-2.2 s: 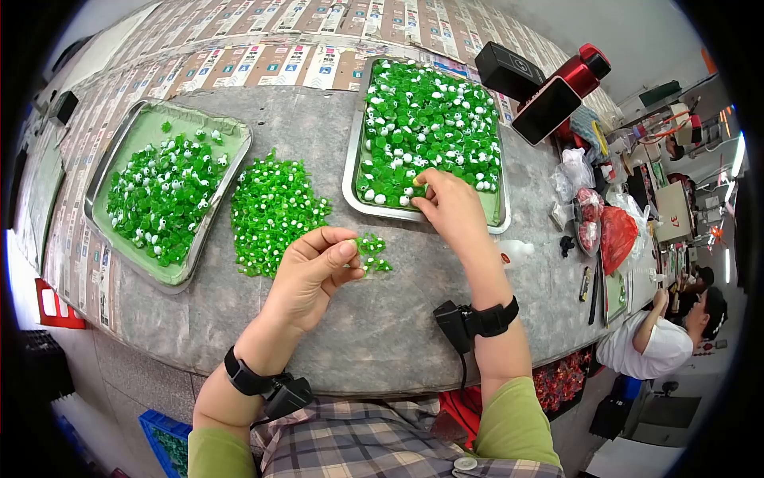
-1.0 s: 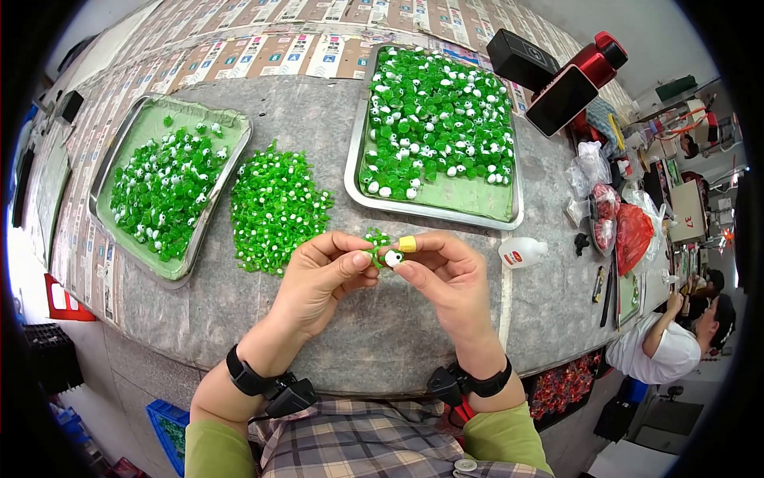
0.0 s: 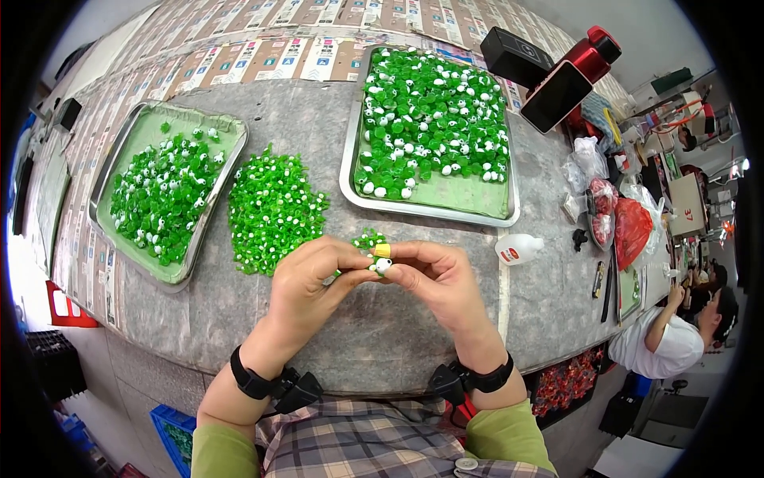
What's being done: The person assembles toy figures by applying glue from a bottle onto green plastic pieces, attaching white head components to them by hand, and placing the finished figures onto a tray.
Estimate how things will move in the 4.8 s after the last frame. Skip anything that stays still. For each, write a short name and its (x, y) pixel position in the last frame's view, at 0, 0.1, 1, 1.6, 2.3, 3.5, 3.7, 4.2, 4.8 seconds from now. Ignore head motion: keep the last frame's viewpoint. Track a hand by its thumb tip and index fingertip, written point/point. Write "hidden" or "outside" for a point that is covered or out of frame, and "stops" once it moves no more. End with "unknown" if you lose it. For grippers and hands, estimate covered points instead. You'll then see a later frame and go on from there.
white plastic glue bottle: (517, 249) (517, 249) (517, 249) (517, 249) (532, 238) (470, 268) (472, 266) (473, 272) (520, 250)
left hand: (369, 273)/(363, 263) (370, 273)/(364, 264) (266, 203)/(296, 195) (354, 257)/(362, 251) (356, 253)/(363, 245) (349, 250)/(356, 250) (349, 249)/(356, 251) (353, 253)/(353, 243) (349, 250)/(354, 238)
right hand: (391, 272)/(379, 249) (390, 270)/(378, 248) (390, 260)/(399, 248) (474, 245)/(486, 229) (521, 246)/(528, 219) (446, 287)/(486, 253) (453, 283)/(490, 249) (454, 285)/(492, 254) (515, 261)/(531, 234)

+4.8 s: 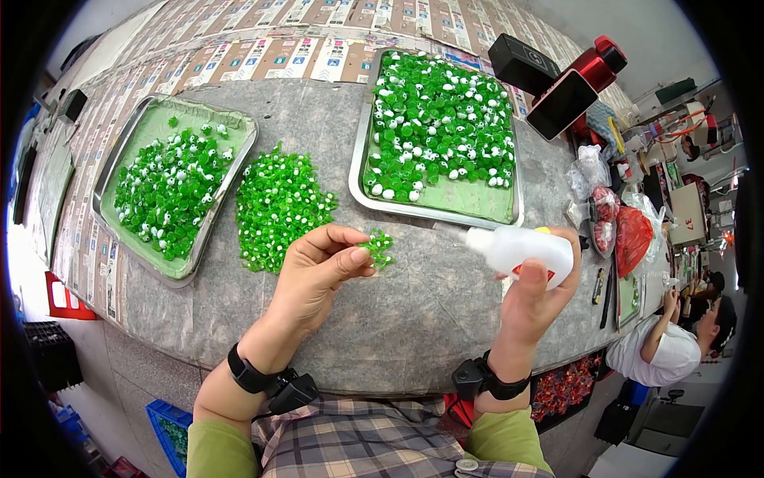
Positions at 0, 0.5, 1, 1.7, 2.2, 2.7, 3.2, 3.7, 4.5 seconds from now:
white panda figure on green base: hidden hidden hidden (397, 256) (391, 261) (391, 260) (391, 269) stops
small green plastic sprig: (371, 250) (365, 245) (366, 240) (377, 256) (373, 255) (380, 260) (382, 266) (381, 273) (384, 274)
left hand: (357, 251)/(361, 239) (354, 247)/(357, 237) (352, 242)/(355, 235) (365, 258)/(372, 249) (360, 252)/(365, 246) (367, 259)/(370, 251) (372, 273)/(374, 263) (375, 276)/(377, 267) (380, 282)/(376, 271)
right hand: (519, 264)/(535, 238) (522, 260)/(540, 241) (442, 180)/(446, 172) (407, 261)/(403, 241) (400, 271)/(398, 247) (399, 271)/(400, 248) (399, 276)/(397, 248) (399, 280)/(404, 261) (401, 275)/(392, 259)

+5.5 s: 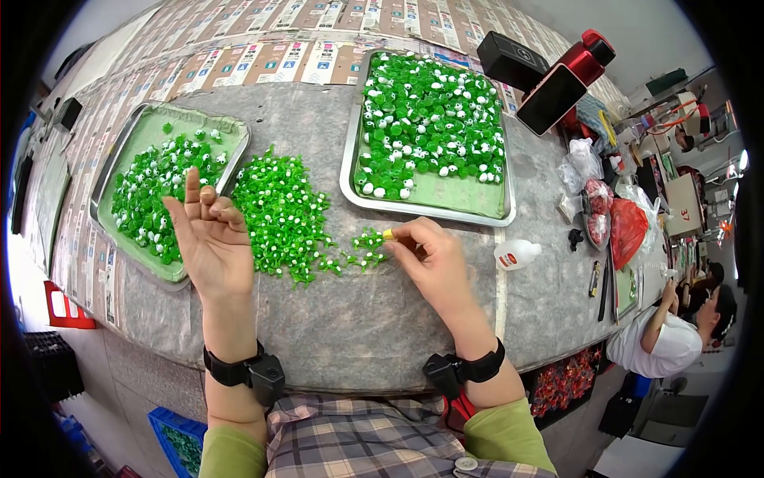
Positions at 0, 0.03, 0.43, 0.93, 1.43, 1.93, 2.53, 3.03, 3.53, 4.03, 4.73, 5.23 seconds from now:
white plastic glue bottle: (516, 255) (516, 255) (516, 255) (516, 255) (517, 252) (415, 255) (420, 262) (488, 264) (467, 274) (466, 274) (474, 275) (465, 275)
small green plastic sprig: hidden hidden (387, 249) (369, 250) (366, 243) (371, 245) (370, 248) stops
left hand: (172, 201)/(191, 178) (178, 200)/(201, 175) (335, 237)/(340, 222) (365, 261)/(366, 247) (351, 248)/(360, 236) (358, 248)/(367, 237) (354, 248)/(365, 239) (351, 245)/(366, 242) (349, 245)/(357, 251) (351, 244)/(358, 250) (350, 243)/(356, 248) (351, 246)/(358, 244)
right hand: (393, 246)/(396, 235) (389, 247)/(393, 236) (399, 247)/(398, 243) (456, 251)/(456, 244) (508, 260)/(520, 241) (394, 285)/(405, 242) (396, 294)/(417, 242) (485, 293)/(507, 246) (448, 301)/(488, 255) (442, 297)/(484, 256) (453, 300)/(491, 255) (447, 295)/(483, 256)

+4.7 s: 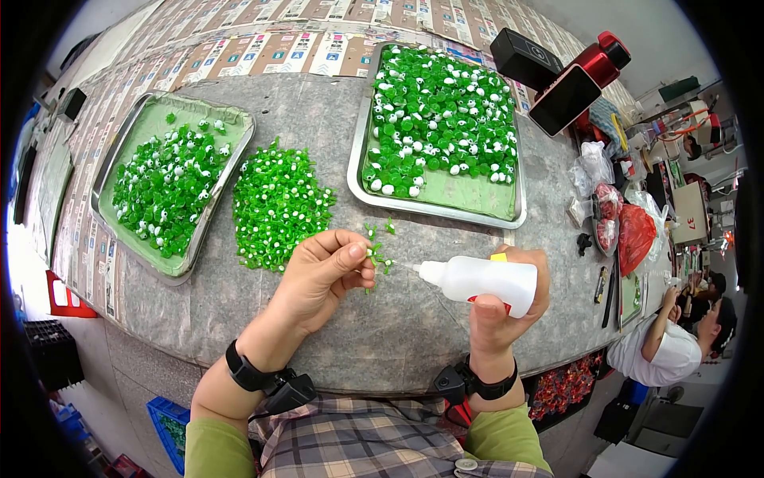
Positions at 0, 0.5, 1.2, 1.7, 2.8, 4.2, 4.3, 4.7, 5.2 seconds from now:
white plastic glue bottle: (485, 282) (476, 281) (520, 257) stops
white panda figure on green base: (414, 191) (414, 191) (414, 191) (412, 191) (389, 260) (394, 263) (395, 265) (392, 264) (361, 230)
small green plastic sprig: (371, 251) (371, 250) (365, 243) (361, 239) (373, 252) (382, 263) (384, 265) (383, 266) (351, 233)
left hand: (356, 242)/(362, 247) (357, 246)/(364, 243) (349, 237)/(359, 238) (349, 234)/(359, 234) (357, 242)/(365, 245) (376, 270)/(375, 262) (378, 272)/(376, 264) (378, 273)/(375, 265) (333, 235)/(331, 229)
right hand: (462, 307)/(502, 261) (456, 302)/(494, 261) (516, 262)/(531, 242) (436, 192)/(439, 186) (396, 267)/(394, 248) (403, 271)/(397, 250) (403, 269)/(394, 248) (404, 264)/(390, 248) (397, 264)/(394, 253)

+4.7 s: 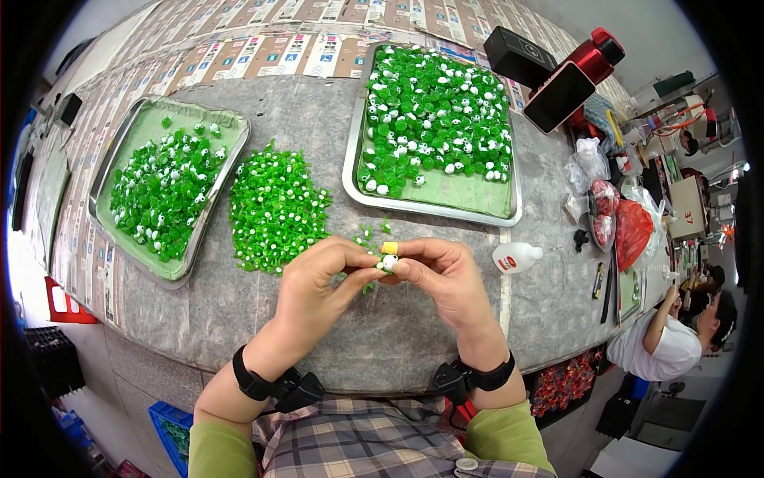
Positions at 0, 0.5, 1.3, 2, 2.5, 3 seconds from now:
white plastic glue bottle: (514, 257) (514, 257) (514, 257) (521, 229) (484, 273) (474, 277)
white panda figure on green base: (388, 263) (357, 230) hidden hidden hidden hidden
small green plastic sprig: (380, 265) (347, 233) hidden hidden hidden hidden
left hand: (375, 273)/(371, 264) (329, 236)/(327, 230) (366, 264)/(369, 253) (357, 251)/(361, 246) (353, 248)/(360, 244) unknown
right hand: (401, 263)/(386, 248) (393, 263)/(390, 252) (441, 255)/(455, 245) (504, 244)/(517, 208) (468, 305)/(505, 248) (476, 310)/(496, 251)

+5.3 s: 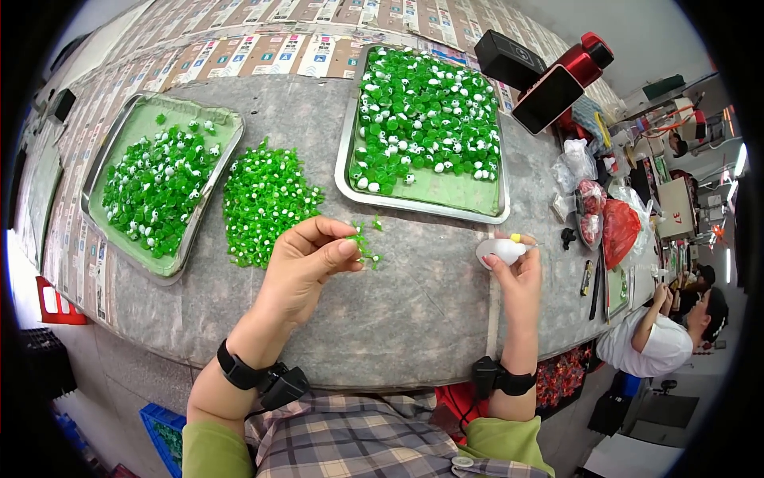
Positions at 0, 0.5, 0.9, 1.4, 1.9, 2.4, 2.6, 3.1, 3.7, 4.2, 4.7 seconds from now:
white panda figure on green base: (409, 179) (397, 210) (388, 232) (380, 252) (387, 246) (379, 253) (379, 255) (379, 258) (179, 170) hidden hidden
small green plastic sprig: (359, 241) (364, 238) (364, 249) (363, 248) (364, 246) (369, 251) (369, 254) (369, 260) hidden hidden hidden
small green plastic sprig: hidden hidden hidden hidden hidden hidden hidden hidden hidden (389, 252) (372, 253)
left hand: (348, 242)/(349, 232) (348, 239)/(350, 232) (353, 250)/(357, 242) (349, 246)/(356, 240) (350, 246)/(354, 236) (360, 254)/(361, 248) (363, 263)/(360, 253) (366, 265)/(364, 256) (182, 186)/(199, 171) (328, 231)/(337, 219) (371, 259)/(376, 245)
right hand: (499, 255)/(516, 239) (413, 181)/(421, 159) (404, 228)/(406, 205) (393, 256)/(385, 235) (395, 256)/(394, 233) (390, 262)/(389, 244) (391, 259)/(386, 239) (388, 258)/(376, 244) (389, 257)/(395, 246) (392, 252)/(396, 242) (388, 264)/(392, 254)

